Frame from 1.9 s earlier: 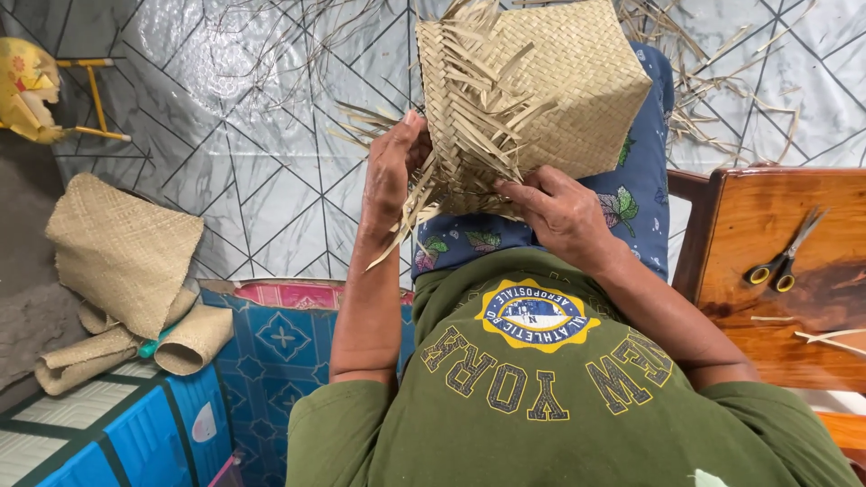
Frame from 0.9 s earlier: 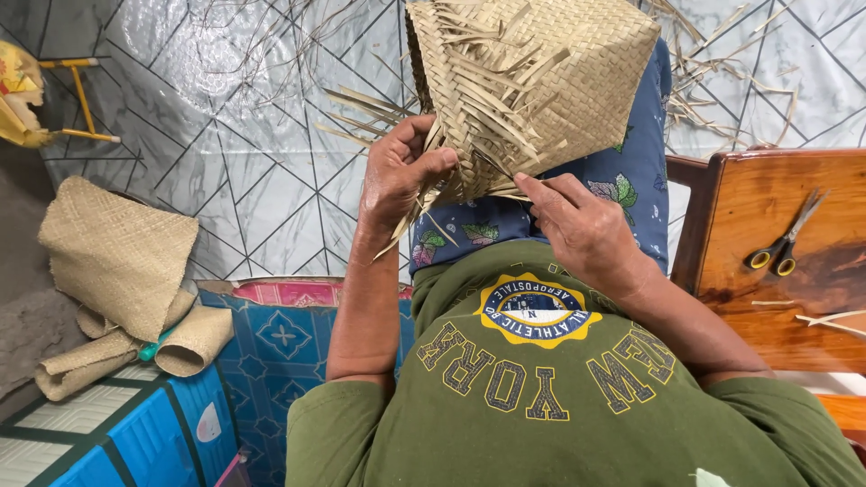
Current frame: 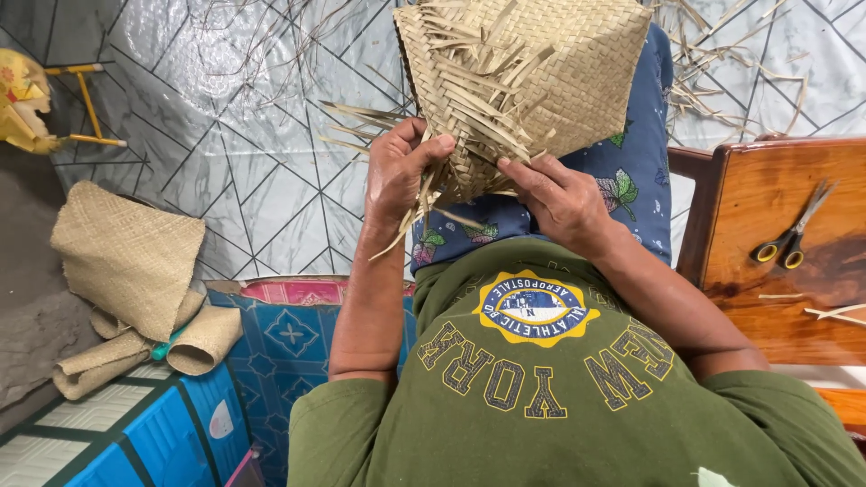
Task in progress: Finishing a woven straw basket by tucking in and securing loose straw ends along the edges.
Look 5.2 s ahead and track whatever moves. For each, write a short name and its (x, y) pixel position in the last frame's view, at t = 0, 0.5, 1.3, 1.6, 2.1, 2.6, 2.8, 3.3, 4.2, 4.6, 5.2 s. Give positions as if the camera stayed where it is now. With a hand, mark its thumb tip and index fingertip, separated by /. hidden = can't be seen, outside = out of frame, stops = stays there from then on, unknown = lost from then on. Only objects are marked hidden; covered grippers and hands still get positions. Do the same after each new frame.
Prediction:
left hand: (452, 141)/(442, 141) (463, 157)/(448, 150) (441, 149)/(449, 157) (443, 148)/(450, 163) (445, 151)/(448, 171) (448, 150)/(449, 172) (449, 156)/(444, 179) (456, 138)/(431, 170) (455, 143)/(454, 175) (456, 139)/(443, 181) (459, 150)/(458, 152)
right hand: (516, 183)/(502, 163) (517, 180)/(494, 161) (519, 184)/(499, 165) (526, 192)/(499, 169) (531, 190)/(507, 168) (536, 175)/(505, 160) (536, 160)/(508, 151) (535, 160)/(505, 154) (554, 178)/(523, 163) (547, 174)/(518, 164) (546, 165)/(518, 157)

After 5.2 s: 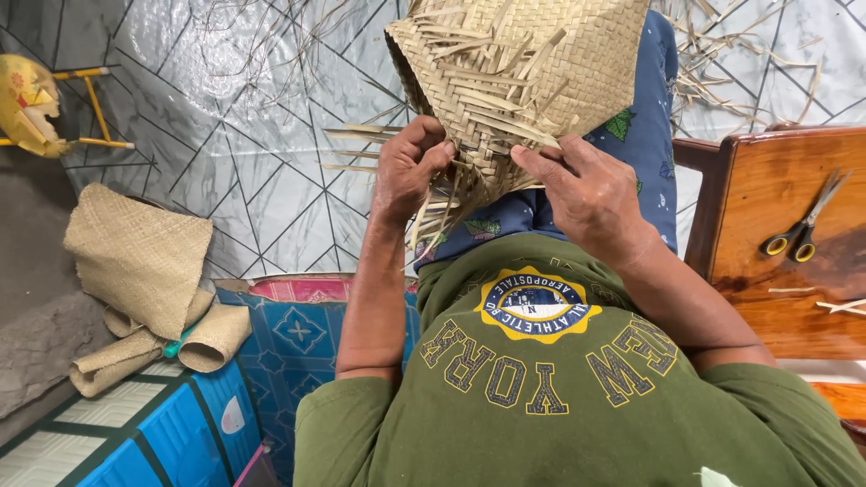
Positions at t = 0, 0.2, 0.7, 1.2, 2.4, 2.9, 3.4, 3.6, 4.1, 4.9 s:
thin metal tool with blue handle: hidden hidden hidden hidden (571, 177) (570, 178) (566, 170) (560, 165) (544, 155) hidden
left hand: (455, 145)/(455, 147) (455, 146)/(454, 151) (459, 148)/(456, 158) (462, 150)/(459, 160) (452, 147)/(447, 158) (458, 150)/(450, 163) (456, 153)/(449, 165) (454, 154)/(449, 167) (453, 134)/(435, 163) (456, 162)/(462, 164)
right hand: (543, 159)/(514, 152) (544, 161)/(514, 151) (550, 166)/(519, 151) (561, 181)/(529, 160) (554, 170)/(525, 152) (555, 171)/(521, 153) (552, 165)/(522, 157) (547, 158)/(513, 153) (527, 151)/(503, 152) (527, 154)/(511, 148)

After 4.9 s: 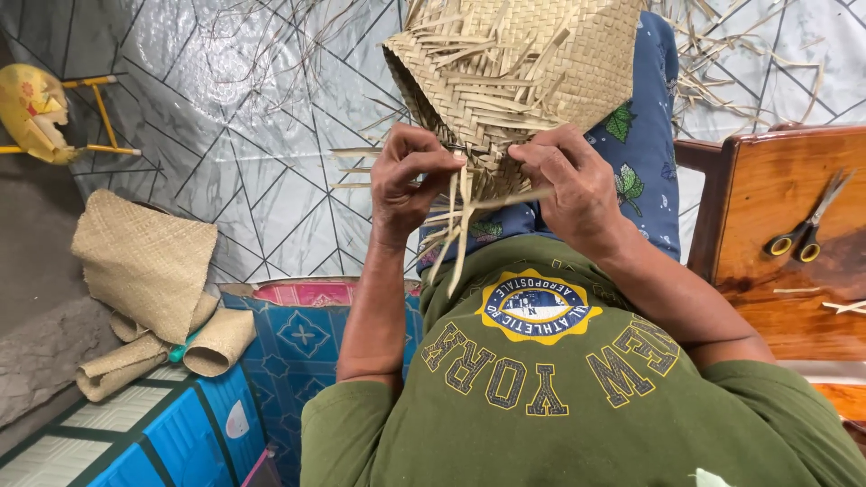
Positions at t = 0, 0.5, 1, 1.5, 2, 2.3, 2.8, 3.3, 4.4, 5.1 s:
thin metal tool with blue handle: hidden hidden hidden hidden hidden hidden hidden hidden (547, 163) (598, 169)
left hand: (455, 164)/(461, 165) (449, 222)/(452, 211) (437, 163)/(432, 161) (445, 164)/(438, 161) (446, 163)/(439, 157) (454, 159)/(439, 131) (469, 158)/(457, 153) (462, 151)/(449, 162) (473, 158)/(454, 172) (454, 123)/(440, 150)
right hand: (526, 155)/(510, 149) (525, 155)/(512, 150) (519, 156)/(507, 148) (517, 160)/(504, 149) (516, 157)/(504, 149) (515, 163)/(500, 154) (519, 163)/(504, 159) (524, 160)/(503, 158) (552, 168)/(536, 167) (605, 173)/(599, 163)

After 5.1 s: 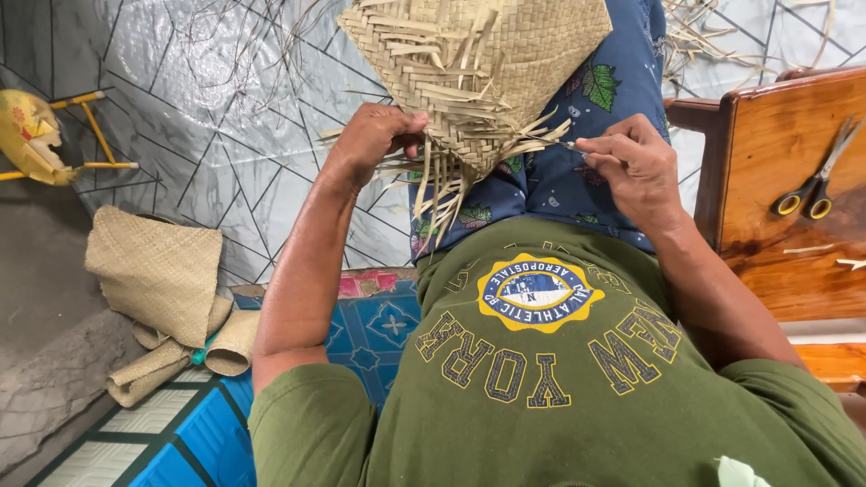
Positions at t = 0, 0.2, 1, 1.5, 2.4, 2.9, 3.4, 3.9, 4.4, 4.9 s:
thin metal tool with blue handle: (582, 149) (580, 150) (570, 158) (575, 157) (578, 164) (554, 173) (548, 169) (545, 174) (549, 156) (548, 155)
left hand: (427, 116)/(416, 145) (425, 117)/(421, 137) (394, 116)/(436, 140) (425, 119)/(432, 138) (422, 115)/(429, 131) (438, 130)/(434, 130) (472, 143)/(453, 149) (438, 98)/(438, 103) (462, 135)/(451, 127) (451, 115)/(446, 116)
right hand: (590, 152)/(582, 143) (589, 154)/(581, 144) (583, 159)/(570, 146) (578, 163)/(572, 150) (575, 172)/(572, 154) (555, 173)/(553, 170) (550, 173)/(543, 164) (547, 180)/(540, 171) (556, 165)/(545, 153) (556, 165)/(548, 150)

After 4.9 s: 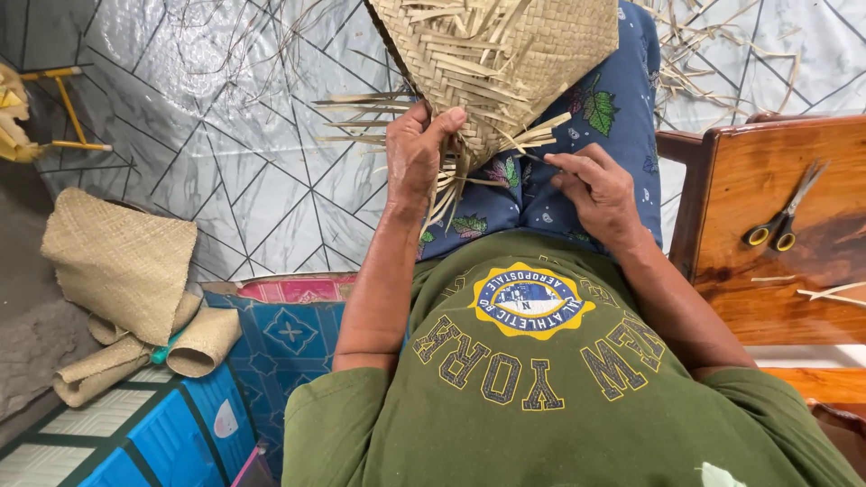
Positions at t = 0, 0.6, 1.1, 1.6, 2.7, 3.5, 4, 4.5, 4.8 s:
woven straw basket with loose ends: (491, 58) (496, 53) (528, 96) (493, 95) (490, 68) (492, 64) (495, 58) (496, 61) (505, 52)
thin metal tool with blue handle: (549, 162) (575, 124) (641, 156) (524, 120) (504, 107) (498, 51) (480, 16) (479, 23) (538, 33)
left hand: (461, 114)/(456, 115) (475, 122)/(467, 131) (473, 204)/(459, 205) (437, 147)/(400, 102) (425, 113)/(418, 110) (431, 124)/(418, 103) (419, 121)/(426, 113) (415, 110)/(419, 125) (423, 103)/(428, 121)
right hand: (556, 173)/(550, 157) (589, 138)/(578, 129) (627, 160)/(646, 140) (500, 117)/(475, 128) (462, 113)/(451, 101) (458, 71)/(441, 83) (455, 76)/(440, 84) (450, 81)/(441, 93) (482, 42)/(481, 59)

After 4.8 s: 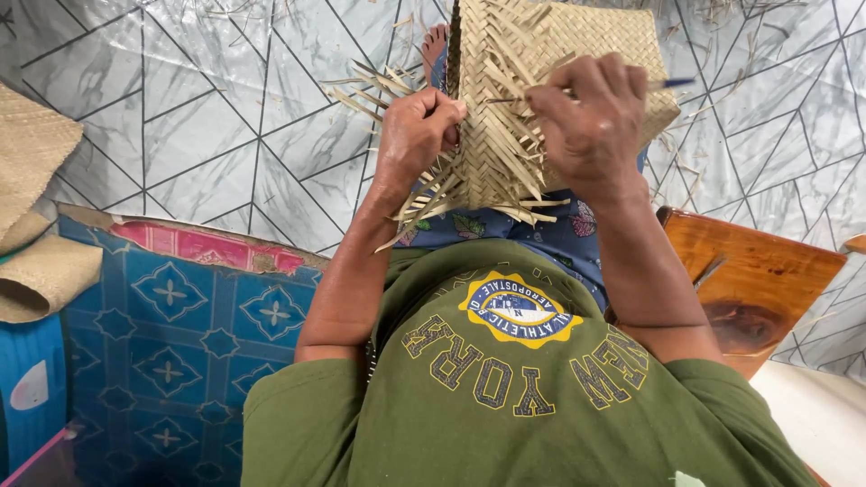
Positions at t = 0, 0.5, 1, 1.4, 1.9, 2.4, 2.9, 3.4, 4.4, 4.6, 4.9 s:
thin metal tool with blue handle: (590, 92) (557, 155) (560, 163) (564, 184) (574, 183) (559, 171) (560, 177) (540, 169) (608, 96) (583, 92) (559, 86)
left hand: (461, 108)/(459, 125) (452, 123)/(461, 121) (446, 107)/(458, 129) (468, 120)/(469, 140) (480, 146)/(476, 122) (480, 148)/(474, 125) (482, 147)/(476, 126) (470, 132)/(473, 136) (470, 146)/(480, 118) stops
right hand: (542, 79)/(534, 92) (498, 162)/(501, 143) (500, 164)/(500, 145) (533, 169)/(523, 174) (526, 166)/(530, 163) (523, 148)/(527, 148) (516, 158)/(512, 160) (494, 159)/(511, 169) (575, 56)/(567, 70) (531, 84)/(540, 89) (523, 93)/(527, 99)

